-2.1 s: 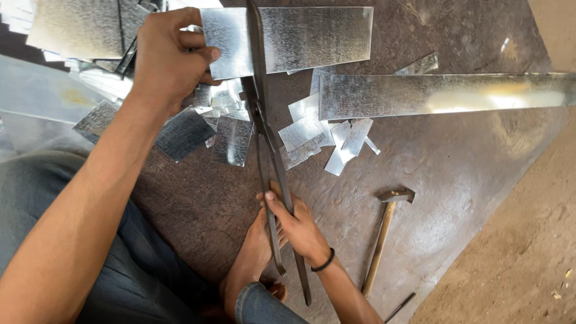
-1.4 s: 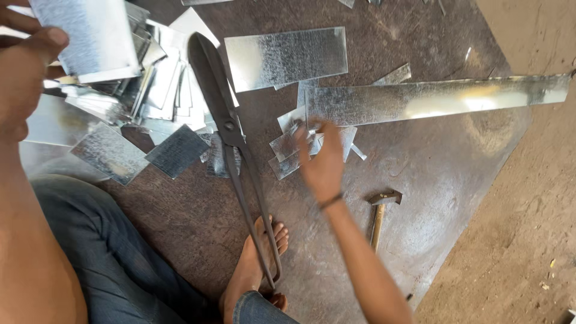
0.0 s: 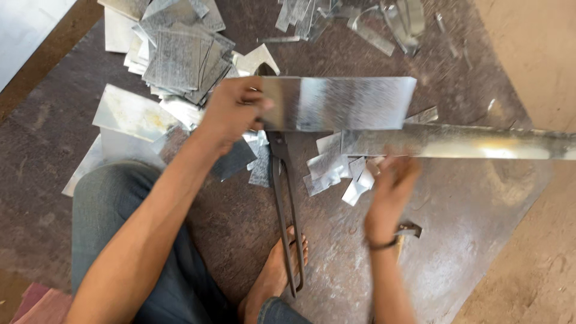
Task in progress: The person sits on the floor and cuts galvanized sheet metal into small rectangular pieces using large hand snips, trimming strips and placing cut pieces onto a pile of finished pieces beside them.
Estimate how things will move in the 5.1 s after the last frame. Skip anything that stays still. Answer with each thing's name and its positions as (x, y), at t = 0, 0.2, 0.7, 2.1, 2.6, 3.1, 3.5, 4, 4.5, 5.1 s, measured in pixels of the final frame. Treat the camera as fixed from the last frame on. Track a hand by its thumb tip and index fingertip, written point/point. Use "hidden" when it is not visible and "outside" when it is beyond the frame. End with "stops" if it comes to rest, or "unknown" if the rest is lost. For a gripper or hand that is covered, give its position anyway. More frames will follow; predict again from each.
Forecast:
large iron hand snips: (278, 148) (278, 148) (298, 159) (282, 157) (281, 160) (281, 160) (281, 160) (281, 153) (296, 152) (296, 153)
short galvanized metal strip: (337, 103) (296, 48) (317, 82) (337, 98) (329, 96) (366, 106) (352, 123) (278, 41) (315, 85) (318, 94)
small rectangular metal template: (280, 103) (239, 60) (274, 82) (246, 75) (205, 36) (312, 116) (311, 129) (243, 54) (278, 87) (278, 95)
left hand: (268, 104)/(269, 90) (231, 64)/(225, 49) (263, 81)/(264, 67) (235, 79)/(233, 63) (195, 46)/(180, 20) (304, 121)/(300, 109) (301, 128)/(300, 123) (239, 59)/(230, 34) (269, 87)/(265, 74) (271, 94)/(267, 80)
right hand: (389, 164)/(410, 152) (274, 239)/(303, 213) (313, 262)/(311, 219) (290, 212)/(304, 205) (322, 106)/(326, 67) (392, 122)/(399, 109) (377, 136)/(383, 127) (271, 227)/(289, 205) (310, 244)/(311, 228) (308, 247)/(307, 228)

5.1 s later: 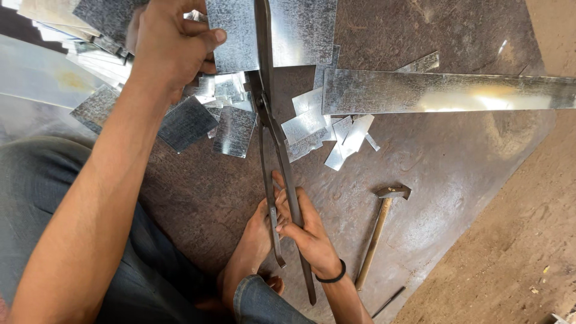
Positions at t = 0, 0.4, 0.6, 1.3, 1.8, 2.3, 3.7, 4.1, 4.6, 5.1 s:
large iron hand snips: (265, 115) (261, 117) (261, 119) (238, 114) (238, 114) (244, 111) (258, 125) (236, 120) stops
short galvanized metal strip: (284, 32) (286, 40) (285, 47) (275, 32) (282, 50) (206, 1) (270, 56) (259, 32) (263, 27) (249, 82)
small rectangular metal template: (232, 36) (230, 42) (232, 48) outside (243, 62) (170, 14) (229, 61) (96, 19) (203, 24) (251, 88)
left hand: (221, 35)/(215, 13) (218, 39)/(208, 15) (216, 41)/(207, 46) outside (227, 62)/(228, 46) (147, 2)/outside (222, 36)/(220, 46) outside (186, 26)/outside (241, 85)/(240, 75)
right hand: (280, 227)/(279, 205) (268, 190)/(268, 185) (265, 185)/(267, 193) (260, 47)/(317, 15) (322, 33)/(318, 18) (231, 201)/(251, 182) (257, 183)/(260, 192) (267, 98)/(286, 84) (268, 34)/(290, 22) (261, 106)/(277, 80)

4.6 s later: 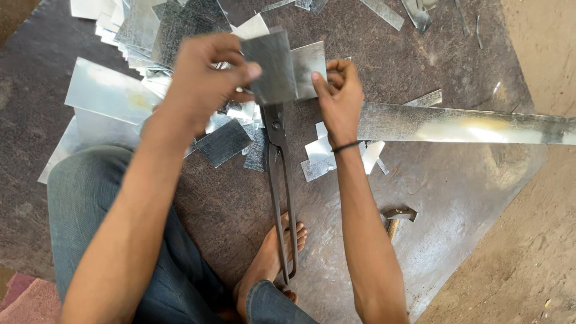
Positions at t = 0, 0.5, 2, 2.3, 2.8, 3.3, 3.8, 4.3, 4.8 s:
large iron hand snips: (276, 138) (276, 138) (299, 134) (303, 137) (297, 143) (287, 145) stops
short galvanized metal strip: (308, 69) (299, 112) (281, 67) (284, 77) (277, 84) hidden hidden hidden hidden
small rectangular metal template: (270, 67) (296, 116) (275, 67) (278, 77) (273, 84) (226, 57) (157, 17) (320, 110) (314, 126)
small squarish galvanized piece: (333, 78) (333, 78) (333, 78) (333, 78) (333, 78) (333, 78) (337, 72) (347, 103) (321, 126)
left hand: (259, 69)/(254, 45) (289, 114)/(287, 105) (266, 64)/(257, 56) (270, 65)/(264, 65) (266, 70)/(260, 75) (218, 39)/(213, 41) (136, 5)/(123, 3) (308, 115)/(312, 102) (304, 124)/(305, 119)
right hand: (311, 74)/(328, 66) (308, 131)/(321, 112) (305, 229)/(301, 194) (307, 232)/(308, 207) (291, 197)/(289, 197) (289, 189)/(300, 183) (339, 67)/(350, 55) (355, 130)/(353, 123) (314, 160)/(330, 137)

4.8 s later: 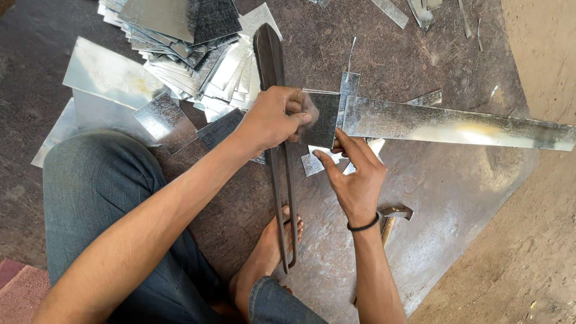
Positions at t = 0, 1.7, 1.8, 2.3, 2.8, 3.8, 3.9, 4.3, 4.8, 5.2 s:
small rectangular metal template: (319, 119) hidden (175, 15) (198, 1) outside (324, 131) (321, 130) (315, 122) outside outside
long tapered galvanized strip: (461, 126) (461, 126) (461, 126) (461, 126) (461, 126) (461, 126) (461, 126) (461, 126) (461, 126) (441, 122)
small shiny metal offcut: hidden hidden hidden hidden (310, 145) (328, 137) (325, 136) (319, 130) hidden hidden
left hand: (308, 117)/(310, 111) (143, 13)/(143, 7) (148, 2)/outside outside outside (313, 129)/(311, 114) (308, 127)/(305, 116) (303, 124)/(299, 114) (188, 3)/outside (182, 15)/outside
right hand: (318, 152)/(336, 129) (338, 167)/(351, 148) (335, 159)/(351, 142) (319, 150)/(325, 134) (303, 162)/(333, 131) (343, 157)/(349, 135) (332, 155)/(344, 132) (313, 148)/(337, 118) (356, 134)/(379, 104) (355, 134)/(375, 92)

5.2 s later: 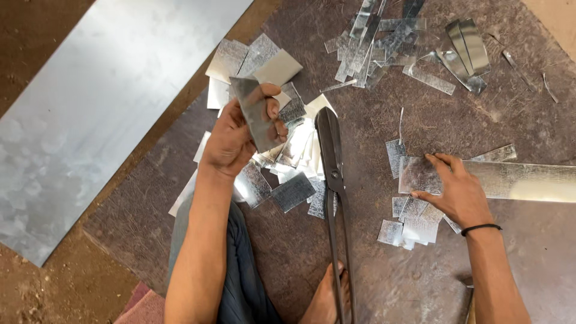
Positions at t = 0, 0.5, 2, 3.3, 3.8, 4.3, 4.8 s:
large iron hand snips: (336, 184) (336, 184) (336, 184) (336, 184) (336, 184) (338, 219) (334, 195)
small rectangular metal template: (255, 112) (225, 137) (273, 101) (284, 88) (306, 187) (332, 199) (332, 198)
long tapered galvanized strip: (522, 181) (509, 179) (574, 147) outside (517, 190) (518, 201) (478, 188)
left hand: (263, 126)/(273, 91) (214, 100)/(255, 113) (254, 122)/(255, 117) (277, 100)/(270, 89) (295, 191)/(293, 178) (323, 203)/(325, 191) (323, 203)/(325, 193)
right hand: (412, 196)/(430, 155) (412, 193)/(430, 156) (466, 196)/(480, 179) (451, 113)/(466, 80) (369, 222)/(380, 209) (333, 261)/(360, 241) (329, 252)/(343, 242)

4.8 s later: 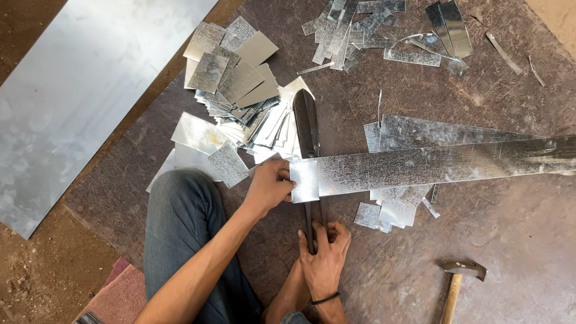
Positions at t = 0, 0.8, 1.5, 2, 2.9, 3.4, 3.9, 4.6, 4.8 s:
large iron hand snips: (311, 180) (320, 193) (322, 180) (321, 182) (310, 177) (310, 177) (311, 179) (311, 184) (311, 185)
small rectangular metal template: (304, 180) (307, 86) (312, 127) (308, 127) (259, 104) (272, 154) (286, 158) (304, 162) (304, 162)
long tapered galvanized strip: (441, 164) (469, 110) (460, 124) (456, 122) (473, 117) (429, 130) (424, 144) (456, 150) (454, 150)
left hand: (295, 185)/(297, 175) (292, 88)/(298, 78) (301, 131)/(305, 120) (298, 129)/(299, 119) (247, 112)/(239, 93) (260, 157)/(261, 147) (274, 164)/(272, 154) (294, 167)/(292, 160) (299, 166)/(292, 162)
right hand: (300, 235)/(315, 225) (320, 279)/(323, 261) (319, 250)/(336, 224) (314, 225)/(317, 235) (336, 130)/(356, 111) (323, 170)/(330, 163) (293, 238)/(316, 220) (303, 237)/(314, 228) (301, 237)/(313, 228)

